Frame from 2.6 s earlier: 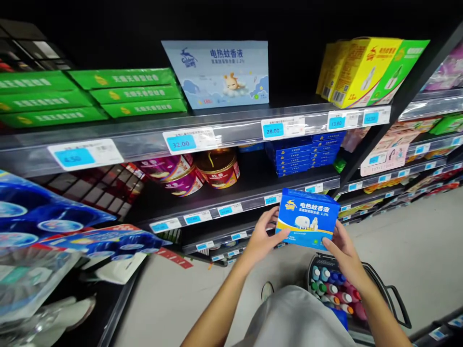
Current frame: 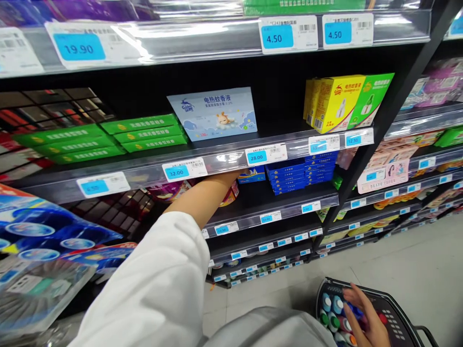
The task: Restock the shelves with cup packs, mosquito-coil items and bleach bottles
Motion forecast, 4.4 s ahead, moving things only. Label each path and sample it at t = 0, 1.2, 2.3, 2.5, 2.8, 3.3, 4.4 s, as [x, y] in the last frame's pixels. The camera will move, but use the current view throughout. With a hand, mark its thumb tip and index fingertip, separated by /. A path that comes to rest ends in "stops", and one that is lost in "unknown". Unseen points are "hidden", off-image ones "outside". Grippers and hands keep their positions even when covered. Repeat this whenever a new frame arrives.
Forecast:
blue mosquito repellent liquid box: hidden [261, 171] hidden hidden hidden hidden [248, 171]
blue mosquito repellent liquid box: hidden hidden outside outside [350, 343] [353, 331] [308, 291]
right hand: [345, 306]/[347, 286] [345, 309]/[343, 292] outside unknown

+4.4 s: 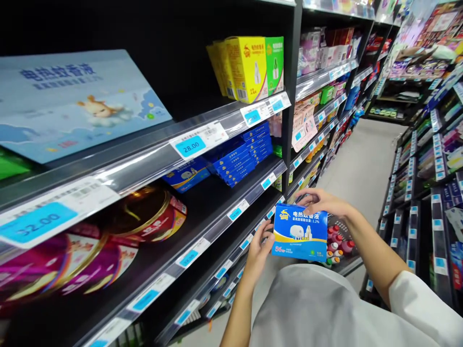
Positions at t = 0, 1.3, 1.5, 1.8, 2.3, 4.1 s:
blue mosquito repellent liquid box: [300, 233] [286, 258] [286, 259] [266, 251] [176, 236] [170, 192]
left hand: [272, 232]/[270, 220] [263, 246]/[269, 243] [263, 247]/[269, 245] [257, 256]/[246, 235] [199, 263]/[186, 249] [195, 293]/[200, 282]
right hand: [303, 213]/[295, 198] [285, 231]/[278, 215] [285, 232]/[278, 216] [272, 243]/[257, 217] [217, 219]/[189, 198] [186, 179]/[173, 172]

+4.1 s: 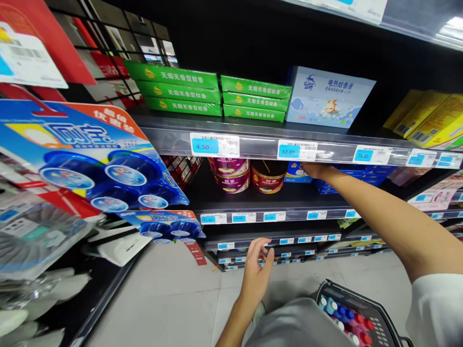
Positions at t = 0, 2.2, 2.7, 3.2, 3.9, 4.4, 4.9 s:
light blue bleach bottle with white cap: [323, 303] [316, 300] [315, 302] [339, 307] [413, 302] [409, 295] [404, 286]
right hand: [298, 168]/[292, 158] [316, 303]/[319, 301] [316, 303]/[319, 303] [347, 314]/[349, 318] outside outside [459, 275]/[403, 263]

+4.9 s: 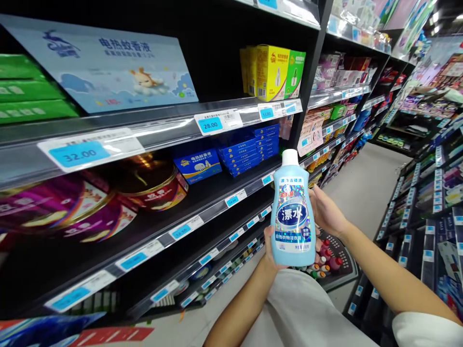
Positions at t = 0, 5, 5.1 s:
light blue bleach bottle with white cap: [292, 214] [303, 202] [303, 212]
left hand: [272, 224]/[311, 225] [303, 211]/[302, 209] [303, 216]/[300, 214]

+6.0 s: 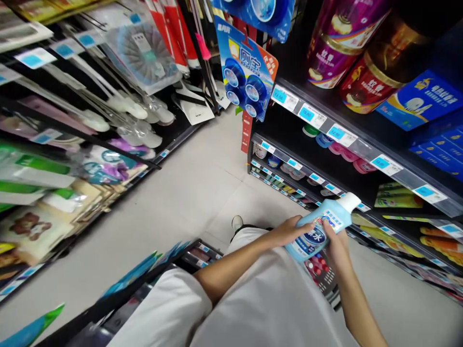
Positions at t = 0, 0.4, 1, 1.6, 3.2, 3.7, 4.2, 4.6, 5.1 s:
light blue bleach bottle with white cap: [320, 229] [294, 215] [325, 172] [339, 150] [335, 133] [337, 132] [338, 138] [329, 140] [322, 142]
left hand: [316, 226]/[312, 227] [292, 215]/[288, 215] [319, 190]/[312, 167] [329, 159]/[331, 143] [327, 143]/[327, 131] [327, 141]/[328, 131] [329, 148]/[329, 134] [322, 151]/[319, 137] [308, 158]/[304, 146]
right hand: [323, 219]/[323, 215] [299, 203]/[300, 203] [319, 170]/[323, 167] [333, 153]/[342, 142] unknown

